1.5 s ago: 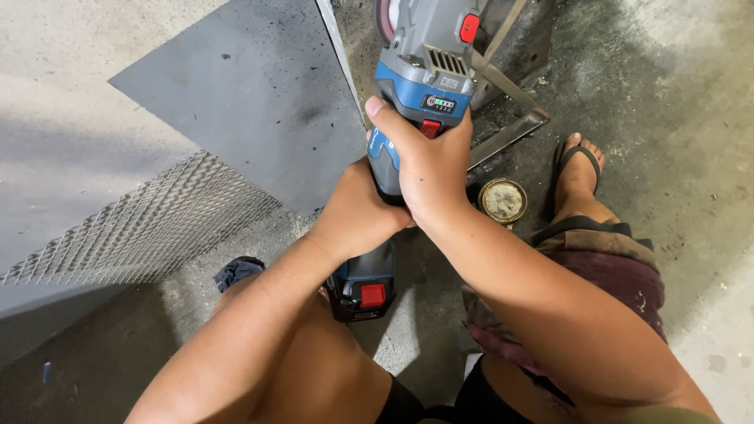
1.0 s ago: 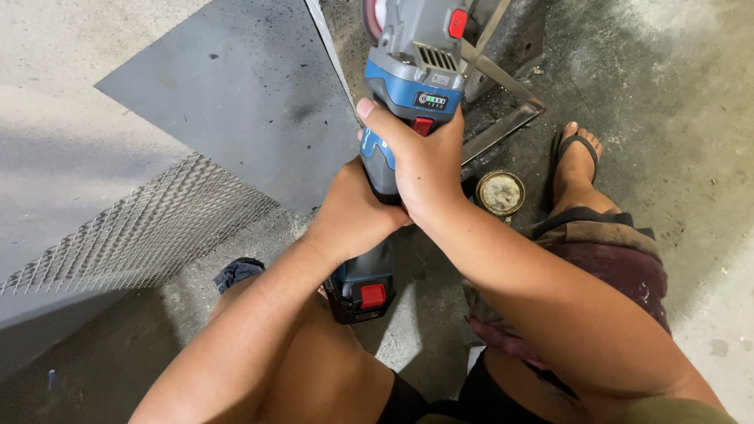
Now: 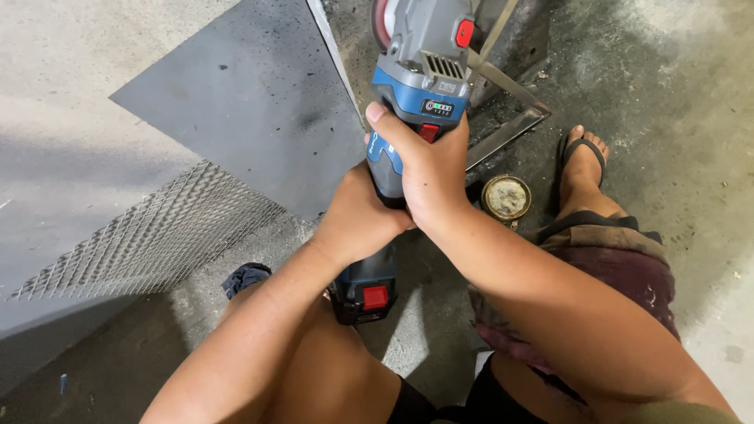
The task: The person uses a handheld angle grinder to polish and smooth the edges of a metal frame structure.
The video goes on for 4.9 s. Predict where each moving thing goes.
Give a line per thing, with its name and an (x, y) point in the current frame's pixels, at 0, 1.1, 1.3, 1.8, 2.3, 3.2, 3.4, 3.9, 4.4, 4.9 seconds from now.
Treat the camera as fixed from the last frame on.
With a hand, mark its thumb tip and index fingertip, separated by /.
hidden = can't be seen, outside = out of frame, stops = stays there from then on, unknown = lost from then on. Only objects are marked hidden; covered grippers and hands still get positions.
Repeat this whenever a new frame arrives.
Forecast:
left hand: (420, 213)/(400, 188) (412, 213)/(400, 176) (409, 209)/(398, 172) (404, 214)/(394, 178) (403, 215)/(393, 178) (406, 216)/(398, 180) (405, 216)/(396, 183) (407, 218)/(395, 183) stops
right hand: (368, 104)/(403, 90) (362, 116)/(383, 86) (358, 116)/(373, 90) (365, 112)/(383, 88) (355, 118)/(373, 88) (354, 119)/(371, 88) (360, 121)/(376, 89) (362, 117)/(379, 90) (355, 118)/(368, 92) (368, 113)/(381, 89)

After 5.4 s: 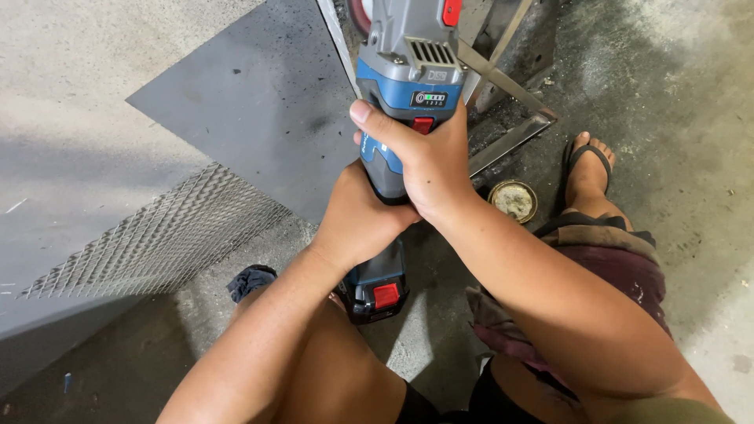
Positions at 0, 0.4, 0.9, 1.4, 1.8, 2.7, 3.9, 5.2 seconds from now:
left hand: (414, 211)/(407, 178) (417, 214)/(405, 181) (418, 212)/(408, 179) (415, 217)/(407, 186) (415, 214)/(406, 182) (418, 224)/(403, 196) (422, 215)/(411, 182) (418, 197)/(400, 177)
right hand: (362, 115)/(377, 84) (377, 114)/(390, 85) (370, 114)/(383, 84) (378, 118)/(395, 87) (368, 120)/(383, 91) (370, 115)/(400, 100) (372, 115)/(396, 86) (358, 101)/(379, 83)

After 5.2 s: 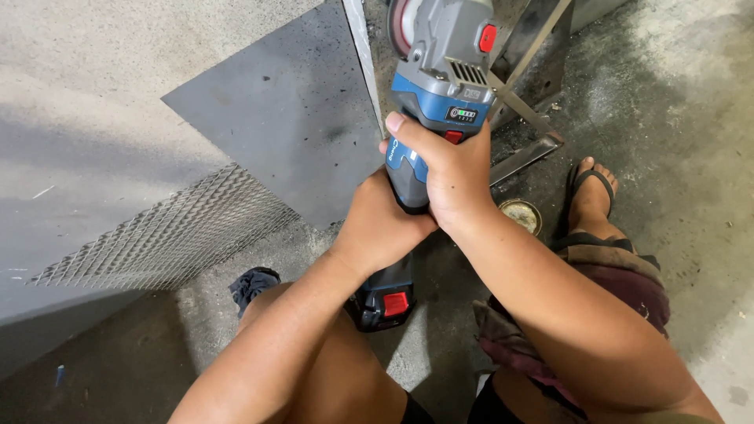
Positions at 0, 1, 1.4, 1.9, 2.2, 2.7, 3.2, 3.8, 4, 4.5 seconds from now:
left hand: (438, 211)/(420, 191) (437, 212)/(425, 175) (448, 212)/(427, 202) (447, 224)/(428, 204) (441, 224)/(423, 201) (449, 208)/(428, 189) (436, 210)/(428, 180) (437, 216)/(431, 188) (439, 216)/(431, 189) (454, 218)/(432, 194)
right hand: (390, 118)/(410, 102) (389, 116)/(403, 82) (394, 120)/(412, 108) (405, 116)/(424, 108) (399, 114)/(421, 109) (369, 119)/(396, 98) (372, 127)/(387, 81) (383, 129)/(396, 90) (388, 129)/(396, 97) (387, 124)/(409, 110)

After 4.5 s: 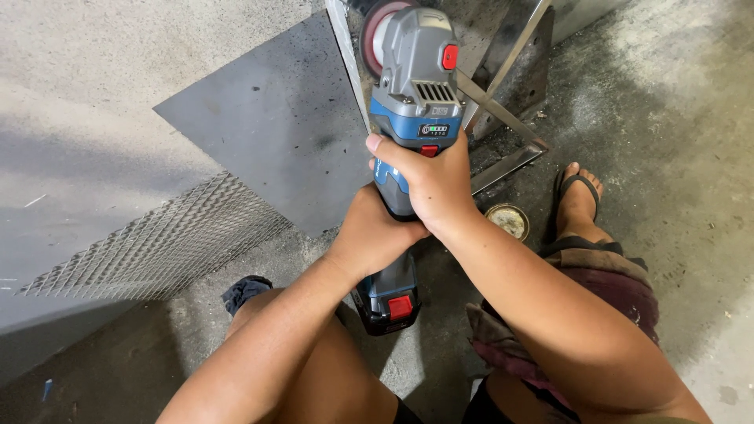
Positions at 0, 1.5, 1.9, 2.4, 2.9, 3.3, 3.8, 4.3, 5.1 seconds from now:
left hand: (437, 225)/(417, 203) (432, 217)/(412, 195) (431, 210)/(411, 190) (433, 218)/(413, 197) (439, 226)/(416, 205) (440, 233)/(418, 210) (436, 239)/(418, 215) (448, 229)/(422, 209) (441, 229)/(417, 209)
right hand: (371, 137)/(392, 123) (361, 132)/(386, 115) (347, 130)/(375, 113) (349, 137)/(377, 121) (363, 141)/(385, 124) (369, 142)/(393, 127) (379, 146)/(403, 130) (375, 144)/(401, 124) (380, 138)/(406, 123)

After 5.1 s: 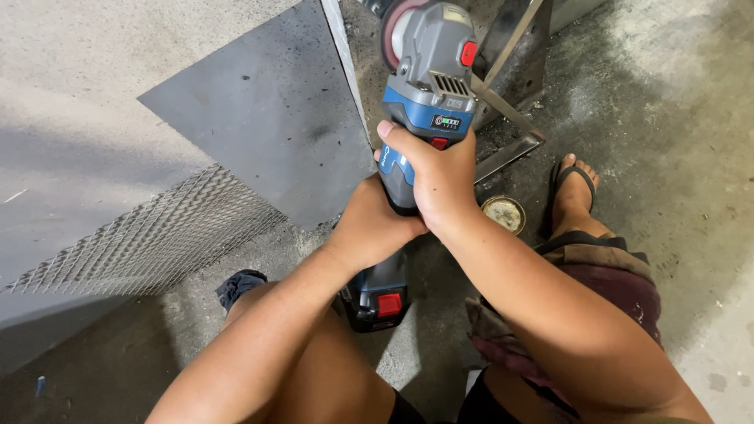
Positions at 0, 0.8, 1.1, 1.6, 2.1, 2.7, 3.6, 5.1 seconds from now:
left hand: (441, 216)/(417, 196) (432, 213)/(409, 192) (442, 207)/(415, 187) (432, 208)/(400, 176) (428, 217)/(401, 180) (429, 217)/(395, 176) (436, 203)/(405, 170) (420, 217)/(400, 173)
right hand: (379, 122)/(406, 106) (385, 121)/(406, 108) (372, 122)/(395, 103) (388, 109)/(409, 100) (386, 115)/(409, 104) (380, 116)/(404, 100) (380, 113)/(406, 94) (379, 124)/(413, 82)

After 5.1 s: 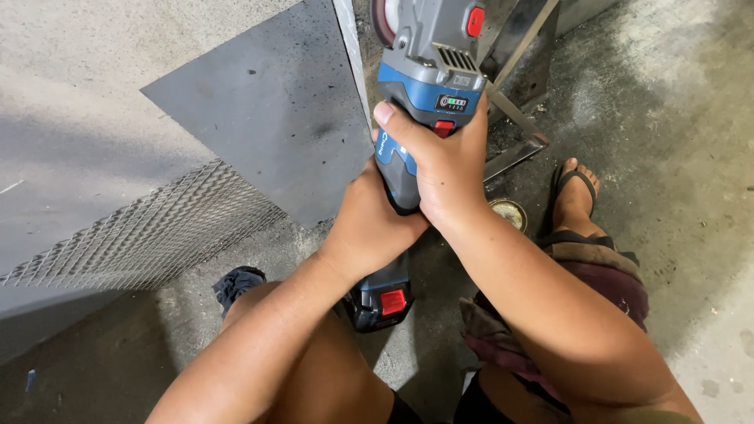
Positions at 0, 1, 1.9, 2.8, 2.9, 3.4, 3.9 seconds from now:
left hand: (424, 215)/(404, 170) (431, 217)/(416, 172) (437, 216)/(411, 184) (430, 217)/(413, 172) (432, 214)/(413, 168) (431, 213)/(414, 167) (431, 214)/(408, 179)
right hand: (387, 117)/(423, 76) (398, 118)/(435, 78) (397, 109)/(445, 90) (400, 111)/(439, 80) (397, 110)/(434, 74) (395, 114)/(429, 71) (396, 103)/(443, 85)

